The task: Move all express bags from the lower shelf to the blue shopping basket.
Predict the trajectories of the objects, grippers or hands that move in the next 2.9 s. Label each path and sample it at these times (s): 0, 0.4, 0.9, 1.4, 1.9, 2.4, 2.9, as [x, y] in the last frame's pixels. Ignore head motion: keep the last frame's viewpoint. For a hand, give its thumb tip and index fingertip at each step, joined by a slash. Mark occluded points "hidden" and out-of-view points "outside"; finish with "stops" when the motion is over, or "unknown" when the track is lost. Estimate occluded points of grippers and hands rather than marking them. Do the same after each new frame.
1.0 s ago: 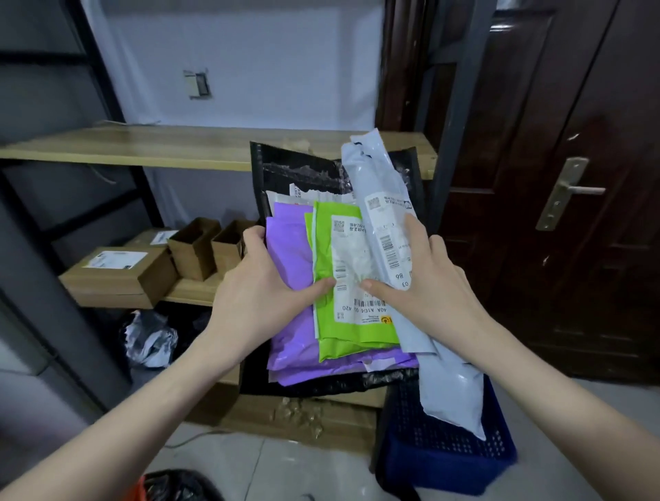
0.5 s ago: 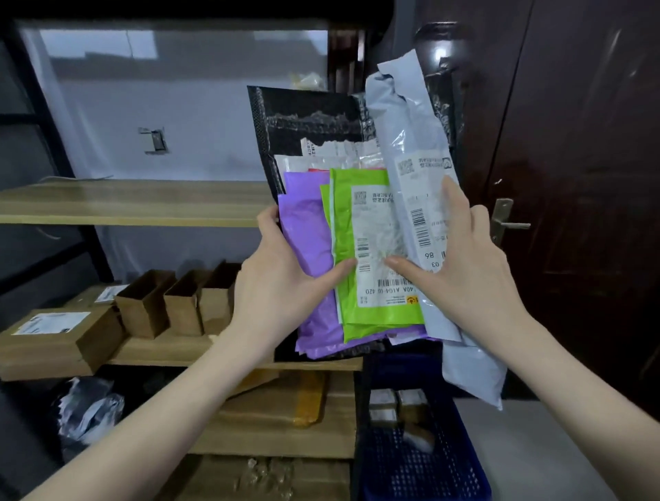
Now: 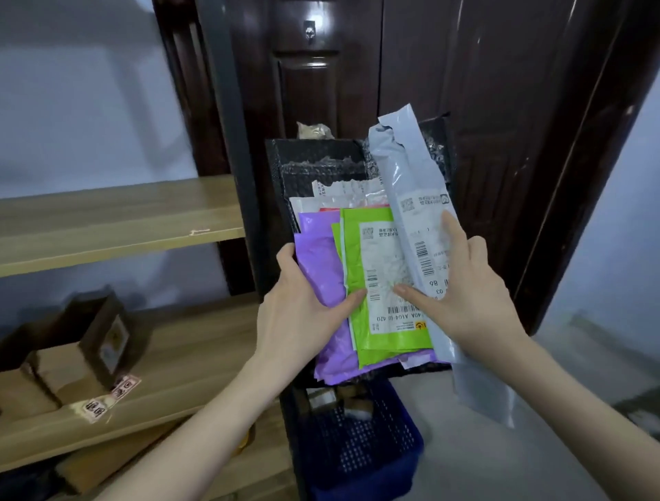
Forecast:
stack of colorful express bags: [376, 263] [378, 247] [357, 263] [366, 296] [362, 349] [352, 403] [348, 445]
left hand: [366, 288]/[297, 241] [370, 261]/[326, 234] [351, 274]/[314, 256] [358, 298]/[320, 290] [358, 353]/[323, 348] [348, 415]/[322, 404] [344, 458]/[321, 448]
right hand: [393, 287]/[445, 209] [389, 263]/[424, 212] [365, 272]/[389, 235] [384, 286]/[379, 272] [379, 343]/[382, 329] [372, 408]/[368, 392] [364, 447]/[360, 426]

